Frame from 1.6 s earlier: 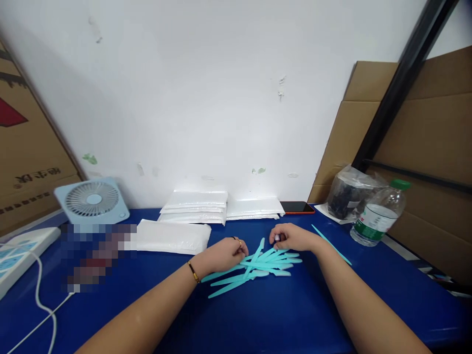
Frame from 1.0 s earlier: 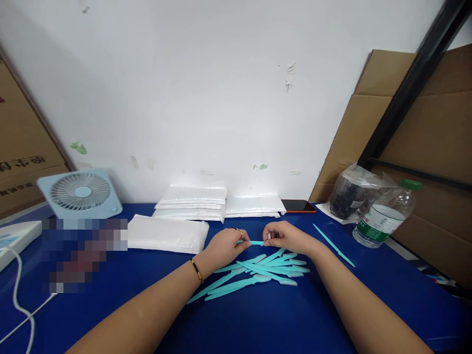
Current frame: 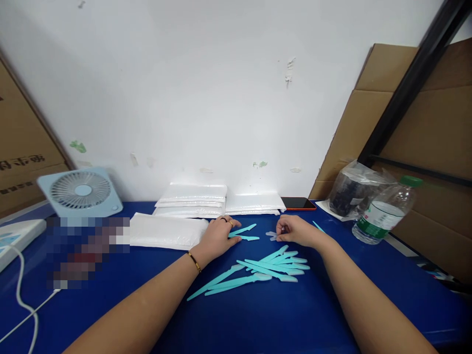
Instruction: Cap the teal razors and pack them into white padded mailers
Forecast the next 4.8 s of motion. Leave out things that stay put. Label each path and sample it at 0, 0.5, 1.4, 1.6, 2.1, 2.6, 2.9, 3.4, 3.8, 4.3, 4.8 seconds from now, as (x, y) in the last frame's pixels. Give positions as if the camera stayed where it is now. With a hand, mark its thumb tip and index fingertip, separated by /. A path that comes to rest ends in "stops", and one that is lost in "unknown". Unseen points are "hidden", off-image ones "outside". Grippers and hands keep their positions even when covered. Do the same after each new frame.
teal razor: hidden hidden hidden hidden (262, 258) (240, 233) (234, 223) (234, 223) (240, 222) hidden hidden
teal razor: (216, 281) (216, 281) (216, 281) (216, 281) (216, 281) (216, 281) (212, 276) (245, 241) (250, 238) hidden hidden
teal razor: hidden hidden hidden hidden hidden hidden hidden hidden (280, 265) (275, 265) (256, 241)
left hand: (242, 237)/(242, 229) (243, 238)/(250, 231) (242, 233)/(242, 237) (237, 230)/(237, 231) (242, 234)/(244, 231) (239, 233)/(238, 234) (222, 260)/(212, 256) (238, 242)/(239, 245) (243, 238)/(245, 225) (238, 228)/(241, 222) (245, 239)/(245, 240)
right hand: (276, 239)/(277, 235) (280, 238)/(278, 234) (268, 241)/(270, 240) (276, 238)/(278, 235) (288, 256)/(284, 254) (280, 241)/(279, 240) (282, 232)/(278, 232) (258, 247)/(259, 246) (286, 241)/(286, 238) (300, 267)/(294, 264) (282, 246)/(277, 244)

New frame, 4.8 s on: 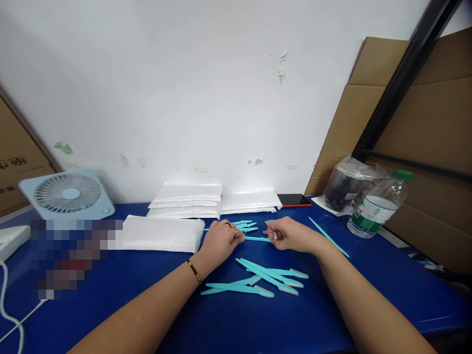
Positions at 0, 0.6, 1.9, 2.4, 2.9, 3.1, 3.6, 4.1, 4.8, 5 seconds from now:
teal razor: (252, 239) (238, 235) hidden hidden hidden hidden hidden hidden hidden hidden
teal razor: hidden (264, 263) (238, 236) hidden hidden hidden hidden hidden hidden hidden
teal razor: (279, 271) (279, 271) (279, 271) (258, 254) (244, 239) hidden hidden hidden hidden hidden
teal razor: (232, 285) (232, 285) (232, 285) (232, 285) (232, 285) (236, 277) (239, 239) hidden hidden hidden
teal razor: (240, 288) (240, 288) (240, 288) (240, 288) (240, 288) (240, 288) (240, 288) (247, 262) (243, 252) hidden
left hand: (241, 238)/(242, 239) (256, 266)/(251, 266) (232, 233)/(232, 226) (246, 253)/(247, 256) (240, 258)/(237, 252) (243, 273)/(240, 273) (238, 245)/(237, 244) (244, 266)/(242, 267) (251, 266)/(248, 233) (262, 287)/(256, 244)
right hand: (278, 243)/(273, 242) (287, 253)/(286, 251) (281, 243)/(281, 236) (275, 257)/(277, 254) (273, 235)/(273, 233) (268, 259)/(269, 256) (267, 242)/(271, 242) (266, 272)/(265, 266) (270, 223)/(267, 225) (265, 224)/(264, 227)

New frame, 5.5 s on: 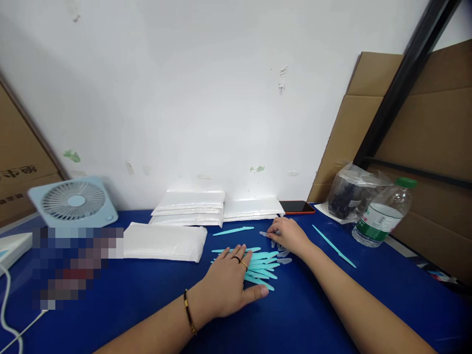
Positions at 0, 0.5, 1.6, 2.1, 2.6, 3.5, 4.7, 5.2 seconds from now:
teal razor: (234, 231) (246, 232) (242, 230) (242, 230) (242, 230) (242, 230) (242, 230) hidden
left hand: (263, 286)/(255, 249) (249, 255)/(245, 232) (236, 240)/(235, 243) (247, 254)/(244, 254) (236, 242)/(238, 244) (237, 240)/(237, 238) (238, 242)/(238, 243) (247, 255)/(247, 252)
right hand: (269, 234)/(269, 236) (264, 231)/(264, 234) (259, 242)/(258, 242) (281, 235)/(278, 234) (275, 242)/(273, 243) (266, 235)/(263, 237) (264, 240)/(259, 242) (276, 240)/(273, 240)

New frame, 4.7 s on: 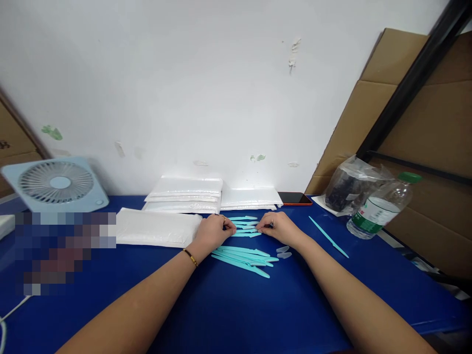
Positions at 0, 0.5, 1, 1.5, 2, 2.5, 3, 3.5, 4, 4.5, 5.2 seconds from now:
clear razor cap: hidden hidden (282, 250) (275, 242) (272, 238) (271, 240) (263, 239) (257, 231) hidden hidden hidden
clear razor cap: (285, 256) (285, 256) (285, 256) (285, 256) (285, 256) (285, 256) (285, 256) (285, 256) (283, 255) (270, 238) hidden
left hand: (235, 230)/(235, 232) (244, 244)/(244, 241) (248, 248)/(252, 236) (238, 238)/(234, 240) (235, 237)/(234, 243) (233, 236)/(232, 241) (234, 236)/(231, 238) (233, 231)/(233, 232) (242, 249)/(239, 248) (234, 239)/(231, 240) (241, 240)/(241, 236)
right hand: (261, 230)/(257, 231) (273, 230)/(270, 230) (264, 229)/(258, 230) (281, 247)/(278, 244) (277, 241)/(276, 239) (274, 244)/(275, 242) (265, 239)/(265, 239) (260, 231)/(257, 232) (292, 264)/(283, 250) (272, 240)/(271, 238) (263, 232)/(261, 231)

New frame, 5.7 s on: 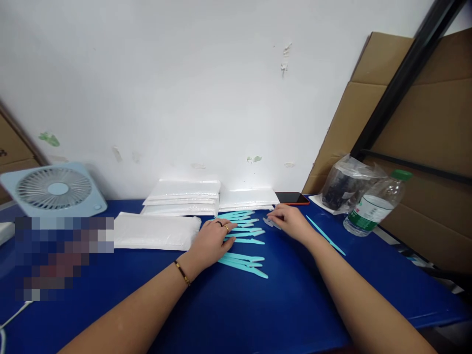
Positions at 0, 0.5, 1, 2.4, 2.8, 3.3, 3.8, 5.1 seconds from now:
teal razor: hidden hidden hidden (237, 259) (237, 259) (238, 259) (237, 247) (244, 242)
left hand: (236, 237)/(239, 228) (236, 242)/(235, 245) (236, 241)/(235, 245) (235, 240)/(236, 243) (237, 239)/(238, 242) (236, 256)/(235, 252) (238, 249)/(237, 248) (239, 267)/(238, 265)
right hand: (270, 220)/(266, 221) (275, 230)/(274, 232) (266, 245)/(269, 243) (273, 234)/(271, 234) (257, 242)/(256, 240) (285, 221)/(282, 220) (277, 239)/(274, 235) (276, 222)/(272, 222)

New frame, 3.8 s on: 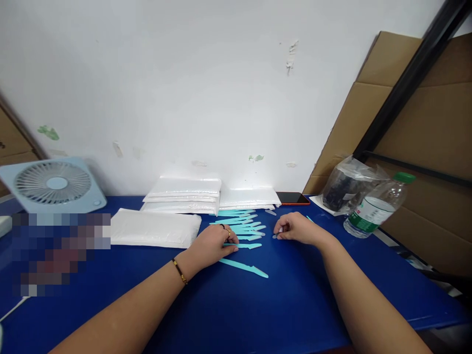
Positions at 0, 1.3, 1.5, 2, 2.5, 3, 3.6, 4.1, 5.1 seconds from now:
teal razor: (242, 266) (243, 265) (243, 261) (243, 259) (243, 257) (243, 251) (249, 255) hidden hidden
clear razor cap: (271, 212) (271, 219) (276, 234) (272, 242) (263, 257) (262, 260) (262, 260) hidden hidden
bunch of teal razors: hidden hidden hidden hidden hidden (241, 230) (244, 242) (252, 255) (263, 266)
left hand: (238, 248)/(238, 247) (239, 266)/(238, 264) (240, 262)/(238, 262) (240, 260)/(237, 260) (242, 257)/(239, 259) (247, 259)/(241, 222) (246, 254)/(240, 223) (246, 262)/(245, 254) (261, 256)/(257, 252)
right hand: (277, 239)/(275, 235) (277, 221)/(273, 222) (283, 237)/(279, 235) (279, 248)/(275, 244) (265, 264)/(268, 259) (251, 223)/(253, 209) (250, 232)/(242, 223) (259, 265)/(252, 254) (270, 294)/(280, 275)

